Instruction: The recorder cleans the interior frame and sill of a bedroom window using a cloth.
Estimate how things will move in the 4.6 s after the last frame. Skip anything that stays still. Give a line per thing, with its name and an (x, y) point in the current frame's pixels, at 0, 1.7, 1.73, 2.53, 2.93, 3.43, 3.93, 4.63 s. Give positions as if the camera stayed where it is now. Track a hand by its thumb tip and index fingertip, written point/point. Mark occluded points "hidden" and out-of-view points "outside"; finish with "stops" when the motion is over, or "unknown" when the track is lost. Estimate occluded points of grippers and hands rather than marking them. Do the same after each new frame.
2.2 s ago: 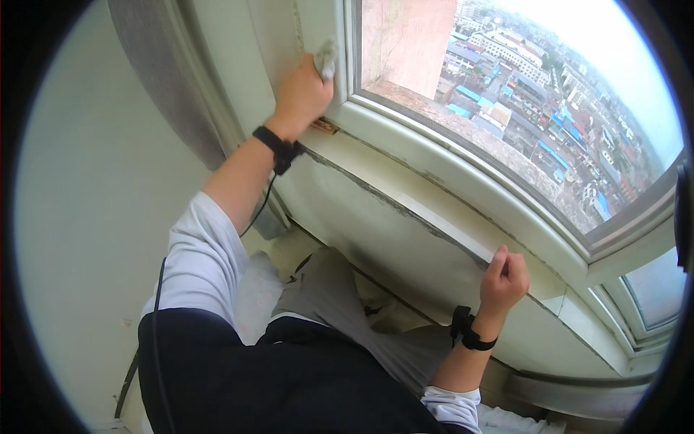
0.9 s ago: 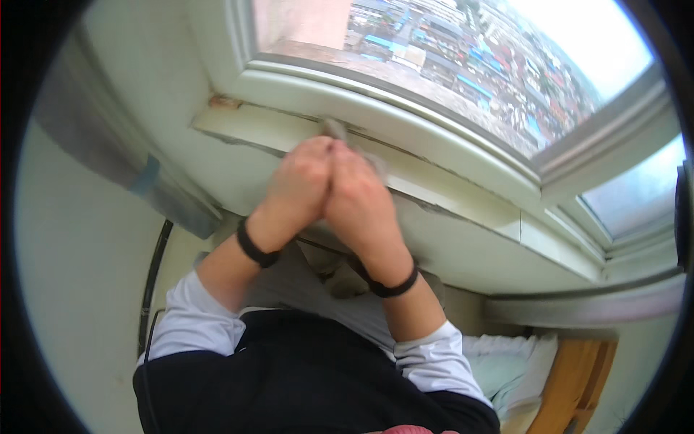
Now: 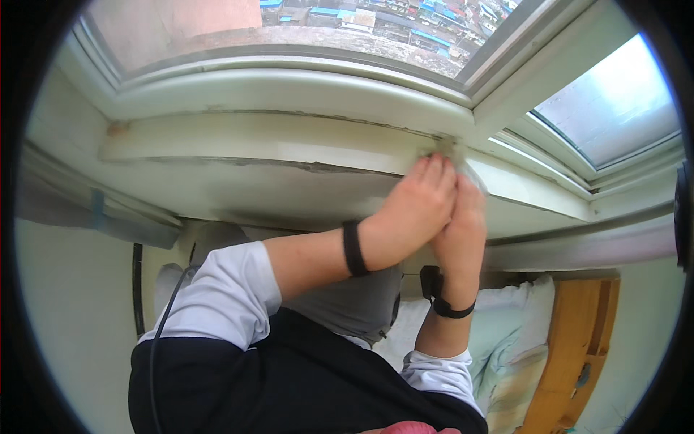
small gray cloth: (455, 158) (395, 163) (423, 165) (431, 144) (242, 126) (204, 133) (387, 139) (423, 150)
left hand: (440, 203)/(449, 175) (180, 162)/(172, 143) (178, 162)/(170, 142) (202, 153)/(187, 135) (212, 161)/(192, 138) (210, 158)/(182, 140) (200, 147)/(181, 130) (205, 161)/(188, 137)
right hand: (442, 202)/(458, 174) (392, 170)/(400, 158) (415, 172)/(424, 163) (427, 159)/(444, 163) (244, 136)/(261, 136) (216, 147)/(224, 141) (396, 153)/(397, 154) (424, 164)/(436, 166)

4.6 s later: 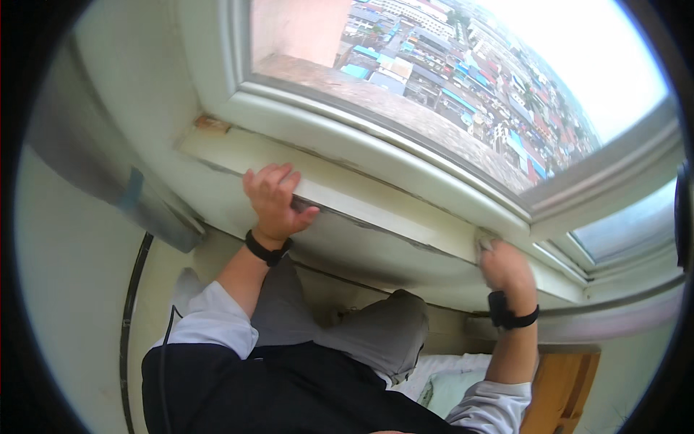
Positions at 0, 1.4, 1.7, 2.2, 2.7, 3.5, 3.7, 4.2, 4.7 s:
small gray cloth: (485, 243) (419, 209) (514, 253) (550, 278) (509, 255) (378, 203) (455, 229) (534, 266) (517, 264)
left hand: (319, 206)/(299, 172) (324, 166)/(298, 172) (327, 166)/(298, 175) (339, 157)/(303, 176) (342, 160)/(313, 174) (327, 152)/(304, 173) (321, 150)/(298, 172) (322, 149)/(298, 171) (330, 166)/(309, 186)
right hand: (486, 255)/(489, 256) (426, 226)/(424, 227) (516, 261)/(514, 262) (550, 284)/(548, 289) (510, 267)/(513, 270) (389, 217)/(389, 220) (459, 240)/(459, 242) (534, 273)/(529, 275) (520, 273)/(522, 276)

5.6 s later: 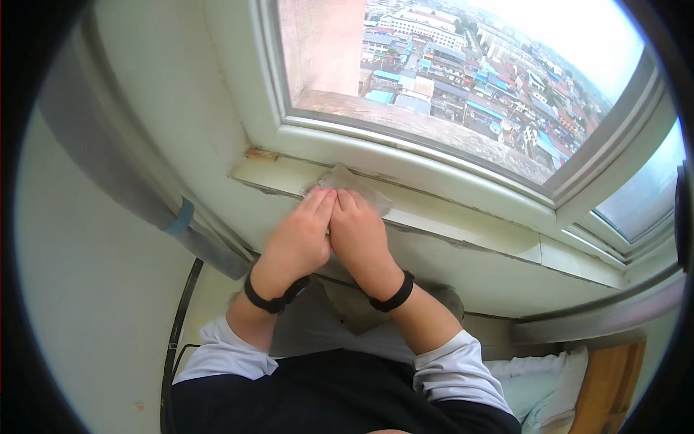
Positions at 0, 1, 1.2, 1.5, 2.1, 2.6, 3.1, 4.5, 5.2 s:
small gray cloth: (347, 186) (508, 233) (472, 214) (396, 189) (369, 189) (553, 244) (577, 246) (370, 180) (375, 184)
left hand: (324, 225)/(333, 193) (496, 260)/(507, 239) (464, 244)/(472, 228) (366, 210)/(379, 192) (337, 196)/(348, 185) (537, 257)/(544, 248) (581, 274)/(581, 268) (362, 212)/(364, 203) (357, 214)/(358, 207)
right hand: (335, 217)/(333, 202) (499, 250)/(498, 245) (466, 238)/(467, 237) (373, 213)/(374, 207) (344, 212)/(343, 205) (537, 256)/(538, 254) (572, 265)/(581, 255) (372, 209)/(371, 204) (363, 215)/(356, 200)

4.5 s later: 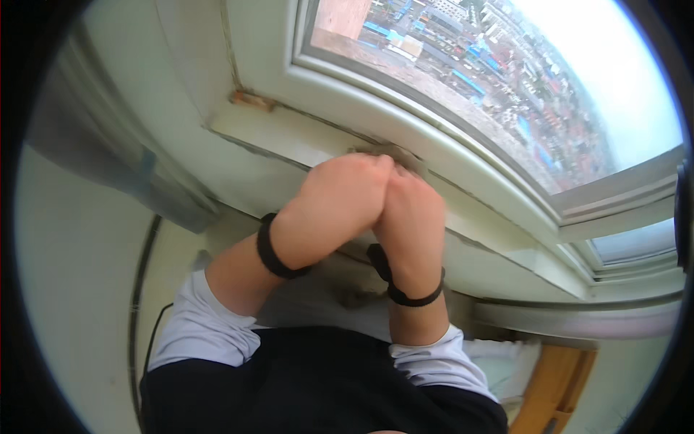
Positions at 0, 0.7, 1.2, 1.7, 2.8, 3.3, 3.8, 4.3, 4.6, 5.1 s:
small gray cloth: (393, 157) (396, 163) (511, 233) (503, 227) (288, 120) (403, 177) (519, 237) (489, 221) (389, 167) (264, 119)
left hand: (378, 195)/(381, 184) (373, 197)/(376, 189) (504, 262)/(505, 250) (498, 263)/(504, 237) (283, 146)/(284, 131) (405, 206)/(407, 182) (506, 263)/(518, 247) (479, 242)/(487, 231) (375, 188)/(385, 174) (242, 128)/(251, 119)
right hand: (388, 191)/(387, 185) (377, 196)/(371, 178) (498, 260)/(505, 241) (491, 255)/(498, 235) (277, 158)/(280, 147) (378, 208)/(381, 192) (504, 264)/(512, 246) (481, 247)/(479, 242) (371, 203)/(371, 196) (243, 150)/(243, 146)

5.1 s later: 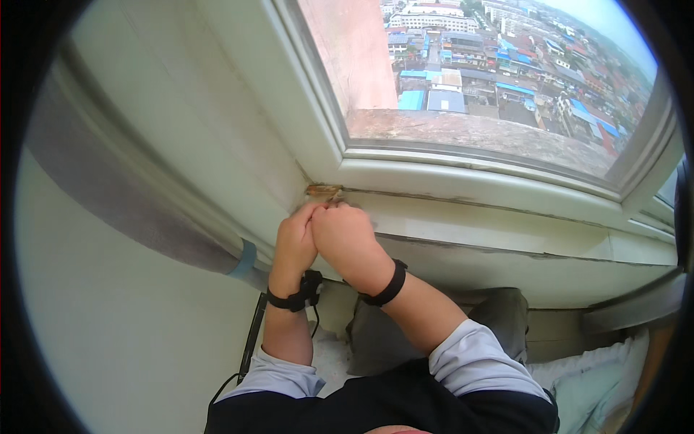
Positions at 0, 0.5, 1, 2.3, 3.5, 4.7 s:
small gray cloth: (336, 202) (377, 207) (515, 215) (403, 211) (583, 230) (407, 224)
left hand: (320, 213)/(326, 204) (380, 227)/(373, 220) (517, 238)/(511, 227) (378, 216)/(379, 212) (582, 256)/(583, 249) (382, 241)/(383, 221)
right hand: (327, 229)/(327, 226) (370, 240)/(366, 232) (501, 247)/(497, 239) (377, 246)/(373, 237) (582, 260)/(580, 251) (371, 251)/(380, 229)

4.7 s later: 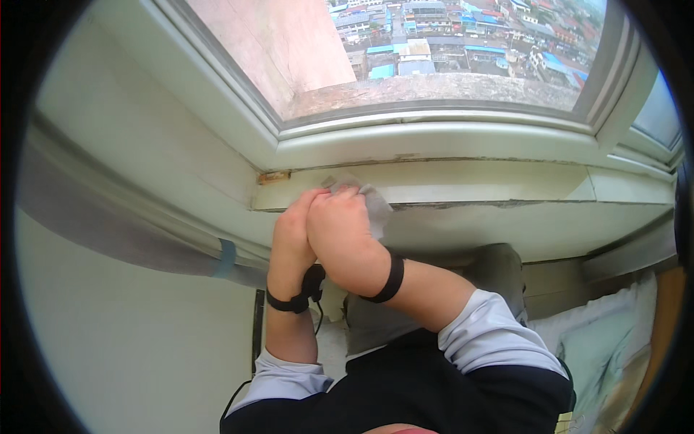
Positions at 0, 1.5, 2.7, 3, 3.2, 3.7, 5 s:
small gray cloth: (356, 193) (582, 173) (364, 175) (377, 169) (434, 171) (551, 176) (291, 178)
left hand: (330, 214)/(328, 194) (579, 195)/(582, 188) (340, 190)/(340, 178) (372, 185)/(370, 174) (431, 192)/(428, 181) (563, 205)/(560, 193) (289, 197)/(290, 186)
right hand: (327, 226)/(333, 203) (578, 201)/(575, 186) (353, 203)/(351, 195) (379, 201)/(373, 192) (437, 207)/(432, 196) (564, 208)/(560, 189) (296, 210)/(295, 200)

